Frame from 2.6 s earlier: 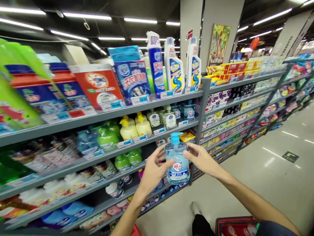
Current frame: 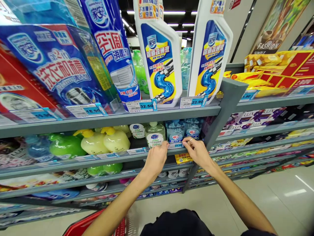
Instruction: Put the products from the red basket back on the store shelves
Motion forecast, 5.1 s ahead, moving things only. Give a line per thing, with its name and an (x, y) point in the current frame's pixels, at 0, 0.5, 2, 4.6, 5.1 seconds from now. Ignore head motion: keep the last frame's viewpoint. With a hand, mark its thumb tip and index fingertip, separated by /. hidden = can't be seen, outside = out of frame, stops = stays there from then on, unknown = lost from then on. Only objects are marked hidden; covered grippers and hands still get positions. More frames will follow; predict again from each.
left hand: (167, 146)/(167, 145) (180, 133)/(168, 124) (177, 138)/(171, 131) unknown
right hand: (184, 142)/(183, 144) (192, 131)/(191, 123) (193, 147)/(190, 137) unknown

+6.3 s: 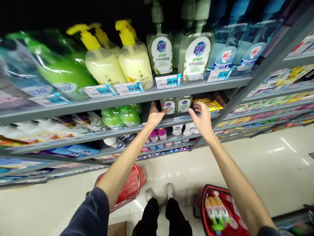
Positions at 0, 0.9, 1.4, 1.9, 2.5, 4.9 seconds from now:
left hand: (169, 109)/(156, 100) (173, 113)/(167, 106) (148, 176)/(151, 168) unknown
right hand: (189, 110)/(194, 103) (184, 107)/(189, 96) (184, 156)/(182, 149) (136, 187)/(137, 186) (118, 118)/(128, 110) outside

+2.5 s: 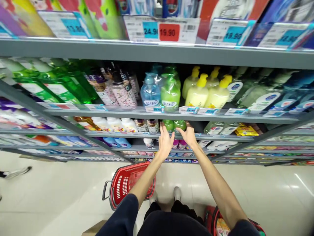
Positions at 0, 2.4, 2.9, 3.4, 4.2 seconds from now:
right hand: (178, 127)/(182, 121) outside outside (218, 229)/(215, 226) outside

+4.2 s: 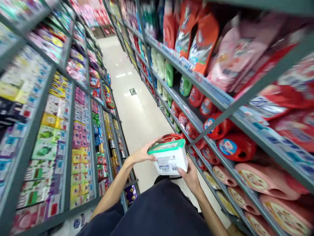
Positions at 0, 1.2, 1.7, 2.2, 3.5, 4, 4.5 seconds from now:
white detergent tub with green lid: (169, 157) hidden outside outside hidden hidden hidden

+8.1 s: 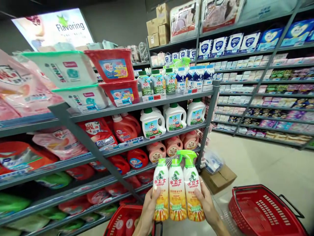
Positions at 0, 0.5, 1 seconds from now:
three-pack of orange and white cleaner bottles: (177, 190) (178, 175) (185, 165)
left hand: (159, 187)/(163, 185) (163, 171)/(169, 170) (172, 165)/(175, 164)
right hand: (195, 188)/(193, 172) (191, 169)/(189, 162) (198, 157)/(194, 154)

